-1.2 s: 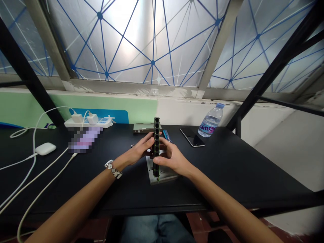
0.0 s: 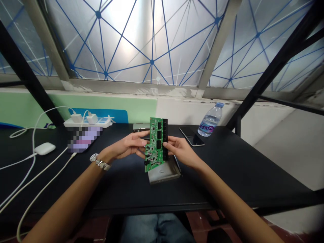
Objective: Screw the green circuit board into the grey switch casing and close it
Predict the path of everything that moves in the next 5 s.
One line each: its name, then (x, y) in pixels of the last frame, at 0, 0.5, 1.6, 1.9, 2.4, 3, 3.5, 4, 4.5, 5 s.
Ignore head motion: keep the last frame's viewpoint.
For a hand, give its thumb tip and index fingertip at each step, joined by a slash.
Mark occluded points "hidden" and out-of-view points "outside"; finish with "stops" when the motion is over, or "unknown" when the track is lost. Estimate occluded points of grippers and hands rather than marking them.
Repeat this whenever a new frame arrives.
green circuit board: (156, 143) (160, 142) (163, 138) (164, 146) (158, 148) (157, 149) (159, 145) (156, 141) (158, 136) (156, 142)
left hand: (147, 144)/(157, 132) (155, 151)/(162, 136) (155, 156)/(159, 136) (153, 155)/(155, 131) (148, 150)/(150, 126) (152, 146)/(149, 122) (156, 142)/(154, 130) (158, 155)/(154, 123) (157, 154)/(154, 121) (152, 154)/(156, 130)
right hand: (162, 143)/(157, 142) (161, 142)/(157, 135) (169, 136)/(162, 131) (175, 132)/(165, 134) (164, 144)/(163, 137) (157, 161)/(160, 133) (158, 156)/(163, 129) (162, 154)/(166, 130) (155, 154)/(160, 150) (159, 162)/(158, 154)

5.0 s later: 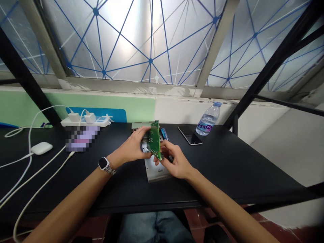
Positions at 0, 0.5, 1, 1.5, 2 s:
green circuit board: (155, 141) (158, 146) (164, 146) (161, 137) (153, 140)
left hand: (151, 153)/(154, 129) (150, 147)/(154, 120) (152, 143)/(148, 119) (148, 130)/(154, 128) (144, 124)/(156, 127)
right hand: (157, 160)/(156, 152) (156, 154)/(157, 147) (163, 151)/(156, 148) (161, 143)/(160, 133) (161, 143)/(163, 130)

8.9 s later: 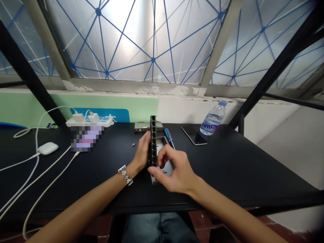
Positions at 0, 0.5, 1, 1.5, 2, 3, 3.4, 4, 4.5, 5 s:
green circuit board: (153, 142) (152, 138) (158, 148) (160, 141) (166, 144) (158, 139) (158, 135) (161, 136) (158, 142) (155, 145)
right hand: (151, 167)/(161, 165) (161, 141)/(166, 142) (156, 149)/(150, 148) (160, 141)/(158, 141) (163, 140)/(161, 134) (167, 141)/(169, 130) (165, 140)/(166, 136) (174, 139)/(168, 130) (165, 148)/(162, 135) (151, 179)/(149, 146)

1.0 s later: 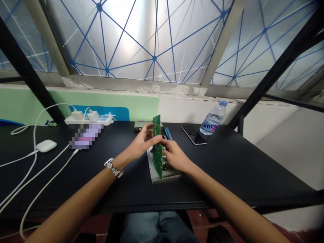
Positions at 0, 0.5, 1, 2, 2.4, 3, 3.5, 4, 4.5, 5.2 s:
green circuit board: (158, 146) (160, 139) (166, 143) (158, 138) (158, 134) (161, 135) (158, 140) (155, 144) (158, 136) (165, 148)
left hand: (161, 136)/(157, 126) (160, 137)/(160, 131) (160, 159)/(163, 132) (148, 138)/(145, 132) (148, 134)/(143, 140) (145, 135)/(146, 134) (150, 134)/(149, 140) (152, 132)/(160, 139) (149, 129)/(157, 132) (159, 145)/(166, 140)
right hand: (157, 148)/(150, 147) (160, 140)/(158, 140) (164, 139)/(161, 133) (167, 140)/(170, 129) (166, 139)/(166, 135) (175, 138)/(169, 129) (165, 147)/(162, 134) (151, 178)/(149, 144) (161, 160)/(158, 136) (159, 151)/(161, 130)

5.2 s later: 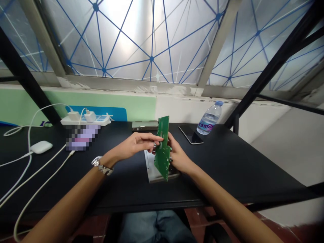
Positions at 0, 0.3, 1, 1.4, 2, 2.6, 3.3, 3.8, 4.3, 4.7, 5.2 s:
green circuit board: (163, 148) (162, 149) (152, 140) (151, 145) (149, 139) (154, 143) (156, 157) (156, 160) (158, 159) stops
left hand: (156, 145)/(163, 140) (155, 143)/(162, 140) (147, 134)/(148, 136) (153, 132)/(157, 131) (152, 128)/(155, 127) (147, 133)/(146, 138) (151, 147)/(147, 136) (148, 146)/(147, 137) (148, 145)/(147, 137) (144, 138)/(144, 135) (132, 134)/(133, 135)
right hand: (157, 150)/(158, 129) (156, 151)/(156, 133) (158, 159)/(163, 124) (147, 184)/(158, 127) (150, 174)/(154, 133) (161, 148)/(161, 137) (163, 153)/(161, 140) (165, 155)/(160, 144) (169, 158)/(161, 150) (169, 158)/(167, 143) (171, 160)/(168, 145)

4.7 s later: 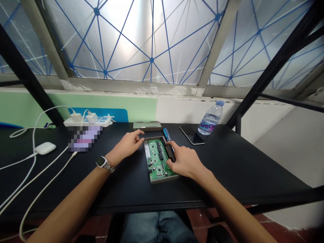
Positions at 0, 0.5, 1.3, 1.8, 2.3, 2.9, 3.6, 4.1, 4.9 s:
green circuit board: (159, 159) (159, 159) (154, 151) stops
grey switch casing tray: (160, 160) (160, 160) (155, 151) stops
blue-handled screwdriver: (168, 138) (168, 138) (168, 138) (168, 138) (173, 148) (177, 130) (185, 113) stops
left hand: (145, 139)/(145, 136) (132, 135)/(134, 136) (134, 143)/(132, 143) (132, 144)/(133, 145) (143, 139)/(144, 139) (156, 132)/(156, 133) (155, 140)/(158, 133) stops
right hand: (169, 159)/(167, 144) (171, 161)/(169, 146) (163, 154)/(162, 140) (162, 149)/(161, 139) (169, 144)/(174, 146) (172, 127)/(175, 133) (177, 122)/(177, 124) (176, 124)/(176, 125) (174, 126)/(172, 127)

